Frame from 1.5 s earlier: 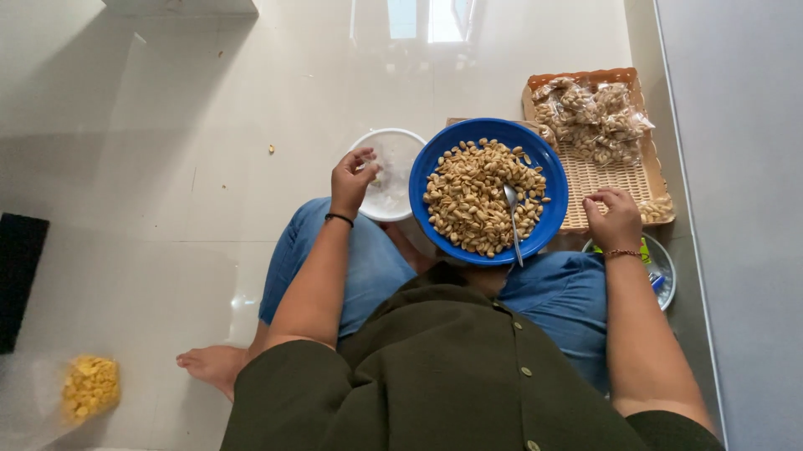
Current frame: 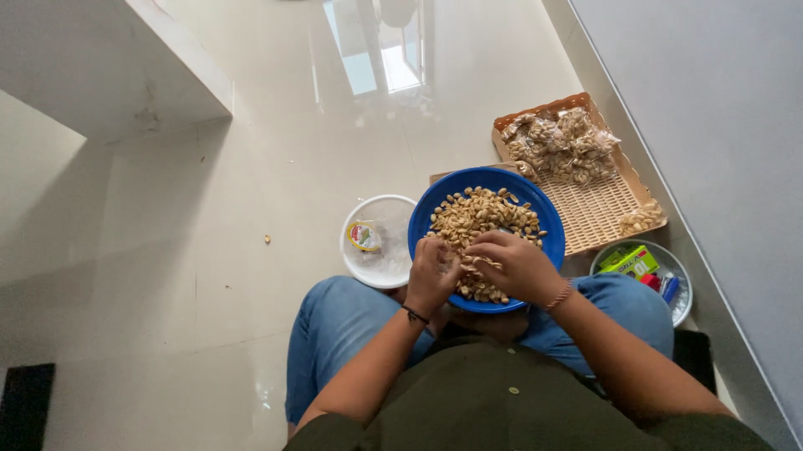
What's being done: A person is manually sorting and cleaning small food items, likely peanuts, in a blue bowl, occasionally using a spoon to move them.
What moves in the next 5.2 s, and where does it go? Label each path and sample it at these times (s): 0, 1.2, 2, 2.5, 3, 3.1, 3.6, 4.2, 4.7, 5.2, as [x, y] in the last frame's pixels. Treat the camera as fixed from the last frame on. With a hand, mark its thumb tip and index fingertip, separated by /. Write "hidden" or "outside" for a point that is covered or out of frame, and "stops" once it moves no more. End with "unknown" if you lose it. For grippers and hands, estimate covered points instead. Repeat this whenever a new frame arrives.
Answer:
metal spoon: hidden [528, 252] [559, 214] [528, 230] [554, 219] [558, 211] [525, 213] [555, 220] stops
small clear plastic bag: [459, 257] [444, 259] [442, 260] [444, 250] [457, 223] [463, 223] [489, 222] [473, 222] stops
left hand: [454, 263]/[445, 260] [454, 261]/[445, 254] [454, 264]/[443, 258] [455, 254]/[442, 241] [461, 227]/[453, 214] [465, 228]/[459, 215] [496, 234]/[487, 220] [485, 229]/[471, 216] [483, 232]/[473, 220] [476, 233]/[466, 219]
right hand: [478, 263]/[469, 255] [547, 290]/[548, 280] [589, 203]/[572, 209] [553, 213]/[537, 220] [589, 201]/[570, 206] [595, 192]/[576, 197] [534, 191]/[526, 200] [578, 202]/[564, 209] [598, 196]/[579, 201] [599, 201]/[581, 203]

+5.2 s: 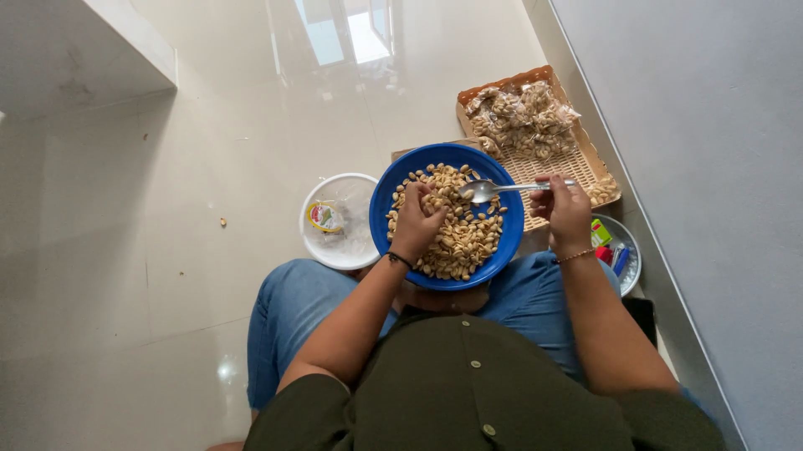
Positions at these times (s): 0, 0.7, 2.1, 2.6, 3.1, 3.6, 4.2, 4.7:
metal spoon: [506, 189] [511, 206] stops
small clear plastic bag: [433, 200] [433, 210] [449, 230] [450, 223] [455, 229] [586, 180] [581, 194] [584, 190]
left hand: [440, 209]/[430, 195] [442, 208]/[443, 199] [446, 220]/[449, 220] [458, 236]/[453, 214] [458, 236]/[458, 219] [372, 238]/[370, 228] stops
right hand: [558, 176]/[540, 178] [497, 247]/[491, 228] [455, 222]/[457, 223] [463, 220]/[457, 208] [459, 221]/[457, 222] [595, 171]/[601, 175] [584, 189]/[584, 184] [578, 192]/[583, 188]

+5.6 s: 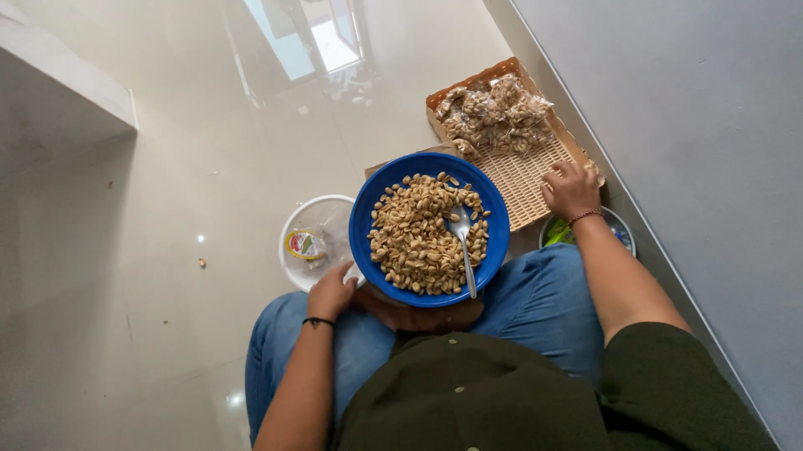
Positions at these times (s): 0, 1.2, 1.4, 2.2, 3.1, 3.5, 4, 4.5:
small clear plastic bag: [353, 273] [378, 231] [397, 230] [407, 234] [408, 258] stops
left hand: [355, 280]/[351, 263] [364, 220]/[366, 219] [386, 223]/[383, 213] [402, 242]/[399, 240] [403, 245]/[405, 251] [401, 251]/[405, 251] [407, 256]/[402, 265] [411, 267]/[403, 225]
right hand: [544, 186]/[545, 180] [416, 230]/[406, 220] [414, 235]/[406, 231] [417, 230]/[415, 210] [411, 242]/[405, 240] [401, 267]/[397, 239] [415, 248]/[407, 247] [412, 254]/[406, 247]

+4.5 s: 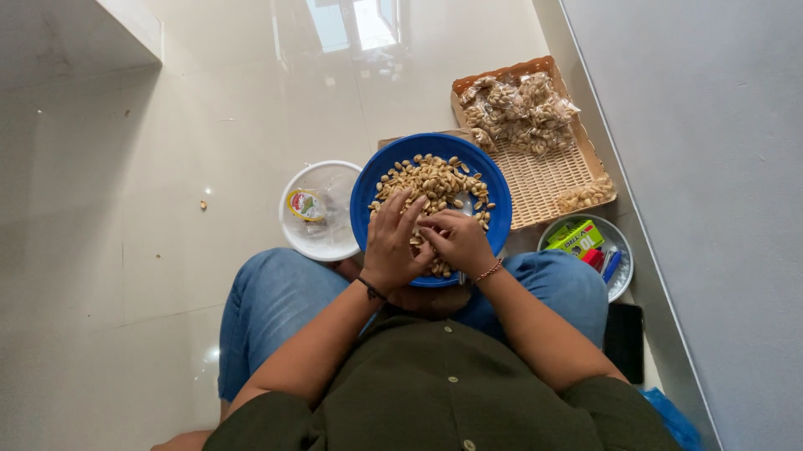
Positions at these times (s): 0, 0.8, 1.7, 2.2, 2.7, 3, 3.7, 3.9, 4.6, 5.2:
metal spoon: [464, 209] [464, 209] [465, 230] [464, 227] [464, 236] [479, 205] [493, 167] [482, 181] [496, 177] [471, 183]
small clear plastic bag: [419, 234] [416, 238] [396, 225] [395, 223] [395, 223] [396, 223] [396, 220] [398, 221] [406, 202] [423, 201]
left hand: [422, 243]/[423, 198] [420, 245]/[416, 228] [399, 223]/[396, 214] [400, 226]/[396, 216] [401, 228]/[397, 217] [402, 231]/[397, 218] [403, 228]/[399, 216] [404, 228]/[399, 216] [408, 209]/[404, 197] [421, 216]/[414, 205]
right hand: [424, 230]/[420, 223] [423, 236]/[418, 237] [463, 293]/[457, 280] [466, 286]/[467, 279] [471, 269]/[470, 263] [499, 193]/[503, 195] [519, 154]/[509, 161] [506, 165]/[494, 173] [531, 159]/[517, 164] [496, 160]/[483, 168]

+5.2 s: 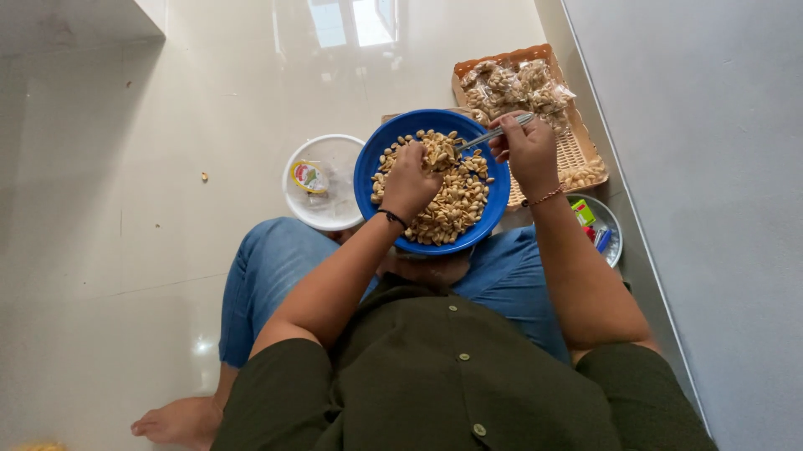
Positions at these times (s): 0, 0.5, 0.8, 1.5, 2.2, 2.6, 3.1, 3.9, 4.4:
metal spoon: [483, 139] [460, 140] [457, 140] [483, 154] [471, 196] stops
small clear plastic bag: [434, 160] [438, 162] [437, 161] [421, 152] [428, 149] [433, 131] [428, 146] [432, 165] [433, 172]
left hand: [431, 176]/[425, 164] [446, 172]/[436, 158] [440, 169]/[434, 157] [426, 161]/[423, 144] [437, 147]/[440, 137] [437, 130]/[438, 121] [427, 149]/[425, 138] [434, 166]/[434, 160] [431, 167]/[433, 170]
right hand: [509, 117]/[495, 125] [464, 123]/[460, 134] [468, 122]/[466, 126] [497, 158]/[490, 148] [479, 190]/[467, 174] [441, 132]/[443, 116] [434, 148]/[435, 137] [439, 162]/[441, 155] [436, 175]/[435, 155]

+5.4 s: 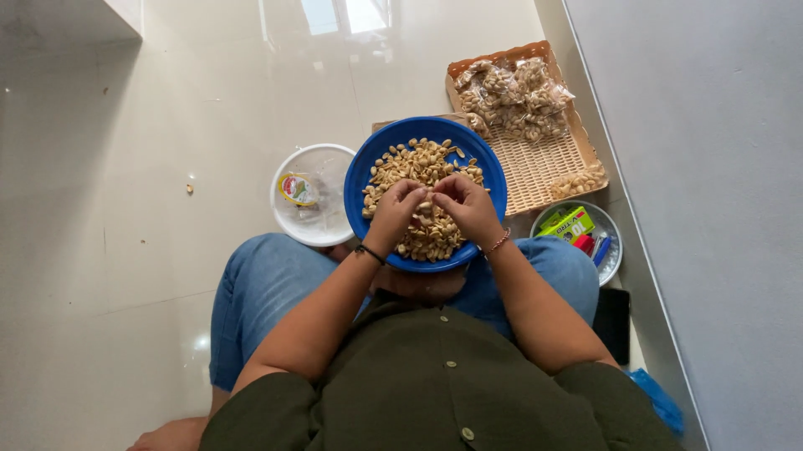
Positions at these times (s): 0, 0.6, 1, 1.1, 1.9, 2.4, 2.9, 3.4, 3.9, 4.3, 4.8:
small clear plastic bag: [427, 204] [475, 172] [569, 176] [566, 177] [565, 187] [561, 175] hidden hidden hidden hidden hidden
left hand: [428, 190]/[428, 190] [396, 191]/[391, 169] [330, 201]/[329, 192] [335, 200]/[335, 192] [336, 196]/[335, 189] [335, 196]/[336, 189] [335, 199]/[335, 193] [334, 199]/[333, 184] [352, 224]/[347, 198] [354, 207]/[354, 185] [316, 190]/[313, 185]
right hand: [435, 196]/[435, 188] [481, 169]/[485, 168] [578, 171]/[580, 174] [574, 173]/[576, 176] [572, 184]/[578, 186] [547, 183]/[545, 183] [547, 187]/[546, 191] [538, 189]/[538, 187] [534, 184]/[534, 181] [531, 188]/[531, 185] [536, 184]/[538, 181]

